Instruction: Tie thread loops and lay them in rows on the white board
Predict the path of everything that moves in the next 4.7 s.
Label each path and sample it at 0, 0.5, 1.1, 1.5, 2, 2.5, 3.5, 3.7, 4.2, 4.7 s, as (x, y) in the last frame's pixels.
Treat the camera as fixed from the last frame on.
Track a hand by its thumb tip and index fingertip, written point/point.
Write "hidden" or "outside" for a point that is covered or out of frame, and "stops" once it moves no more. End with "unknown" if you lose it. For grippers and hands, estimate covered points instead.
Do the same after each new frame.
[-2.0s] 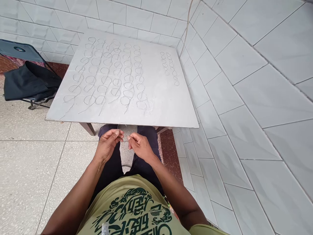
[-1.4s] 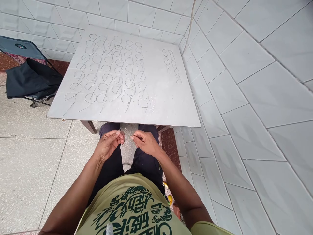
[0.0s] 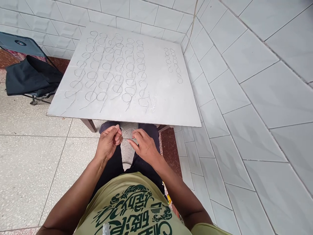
thin thread loop: (124, 137) (125, 138) (127, 137) (125, 134) (126, 132) (128, 128) (130, 134) (130, 134) (130, 134) (128, 132)
left hand: (119, 126)/(120, 134) (122, 130)/(122, 138) (126, 132)/(124, 140) (121, 127)/(123, 130) (120, 129)/(122, 132) (118, 128)/(121, 131) (126, 132)/(126, 136) (125, 131)/(124, 137) (126, 130)/(124, 138) (124, 123)/(122, 130)
right hand: (130, 141)/(132, 139) (128, 142)/(133, 143) (130, 142)/(134, 143) (131, 139)/(136, 141) (130, 139)/(132, 135) (140, 129)/(134, 134) (140, 131)/(133, 135) (142, 131)/(134, 135) (141, 130)/(134, 136) (135, 138)/(132, 144)

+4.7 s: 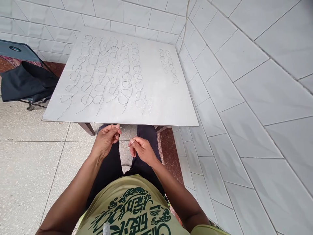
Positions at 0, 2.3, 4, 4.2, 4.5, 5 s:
thin thread loop: (124, 134) (165, 76) (166, 74) (167, 77) stops
right hand: (131, 140)/(129, 147) (166, 78)/(164, 79) (159, 78)/(163, 73) (160, 80)/(165, 74) (151, 99)/(154, 88) (146, 120)/(141, 109)

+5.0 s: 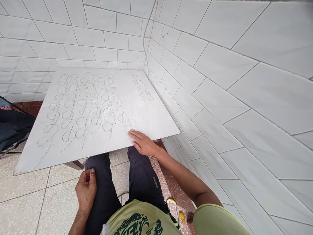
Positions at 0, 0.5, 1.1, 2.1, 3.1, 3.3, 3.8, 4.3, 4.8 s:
thin thread loop: (127, 130) (131, 137) (126, 155) (141, 178) (132, 177) (132, 177) (127, 170) (125, 172) (125, 169)
left hand: (94, 170)/(94, 173) (95, 170)/(95, 173) (121, 165)/(117, 153) (143, 185)/(142, 188) (135, 178)/(138, 176) (135, 176)/(137, 176) (128, 175)/(128, 174) (125, 174)/(127, 174) (125, 174)/(126, 175)
right hand: (134, 143)/(127, 133) (139, 147)/(133, 144) (132, 156)/(127, 157) (143, 177)/(138, 175) (128, 165)/(126, 164) (127, 164)/(125, 163) (127, 158)/(126, 159) (124, 168)/(125, 163) (123, 163)/(126, 161)

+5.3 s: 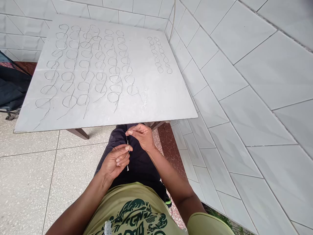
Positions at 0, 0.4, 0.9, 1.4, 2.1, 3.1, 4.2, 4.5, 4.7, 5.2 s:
left hand: (129, 148)/(132, 149) (129, 147)/(131, 147) (131, 146)/(133, 148) (130, 146)/(132, 147) (130, 145)/(133, 146) (124, 139)/(125, 138) (125, 138)/(126, 136) (126, 140)/(126, 140) (128, 142)/(127, 142) (125, 140)/(125, 141)
right hand: (129, 132)/(131, 132) (131, 130)/(126, 130) (130, 131)/(127, 131) (132, 129)/(127, 129) (131, 129)/(127, 129) (130, 142)/(132, 148) (130, 139)/(134, 145) (135, 134)/(134, 131) (132, 131)/(128, 124) (132, 131)/(127, 131)

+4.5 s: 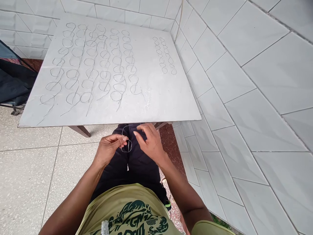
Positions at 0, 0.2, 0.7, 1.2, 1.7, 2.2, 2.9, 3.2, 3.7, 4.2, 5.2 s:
thin thread loop: (126, 140) (127, 142) (126, 140) (125, 139) (126, 140) (126, 142) (123, 135) (121, 130) (117, 130) (116, 132) (115, 129)
left hand: (127, 139)/(127, 139) (129, 141)/(129, 142) (126, 139)/(126, 140) (124, 137)/(124, 137) (128, 140)/(128, 141) (129, 140)/(129, 142) (125, 137)/(125, 139) (121, 133)/(122, 136) (118, 129)/(118, 133) (111, 121)/(118, 125) (111, 125)/(113, 136)
right hand: (136, 133)/(135, 130) (134, 131)/(130, 123) (133, 130)/(128, 130) (134, 133)/(127, 129) (133, 134)/(129, 133) (131, 134)/(130, 137) (130, 131)/(129, 135) (128, 128)/(127, 130) (127, 126)/(124, 130) (128, 122)/(125, 125) (129, 128)/(117, 127)

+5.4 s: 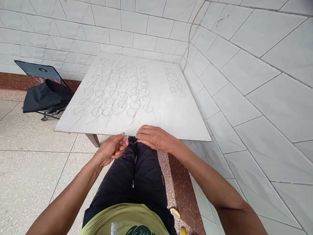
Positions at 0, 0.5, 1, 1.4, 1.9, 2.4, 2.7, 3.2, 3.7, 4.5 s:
thin thread loop: (131, 140) (127, 137) (126, 136) (126, 140) (126, 140) (126, 141) (126, 141) (134, 141) (138, 142) (135, 140)
left hand: (127, 134)/(127, 144) (123, 128)/(126, 140) (119, 126)/(126, 138) (122, 131)/(125, 141) (120, 131)/(126, 141) (119, 133)/(126, 141) (120, 134)/(126, 143) (128, 136)/(131, 145) (135, 142)/(136, 148) (133, 141)/(137, 145)
right hand: (140, 141)/(136, 143) (135, 141)/(135, 140) (133, 141)/(133, 140) (132, 143)/(133, 143) (130, 142)/(132, 143) (128, 143)/(130, 144) (129, 145)/(131, 141) (136, 135)/(136, 140) (143, 134)/(141, 138) (139, 134)/(138, 138)

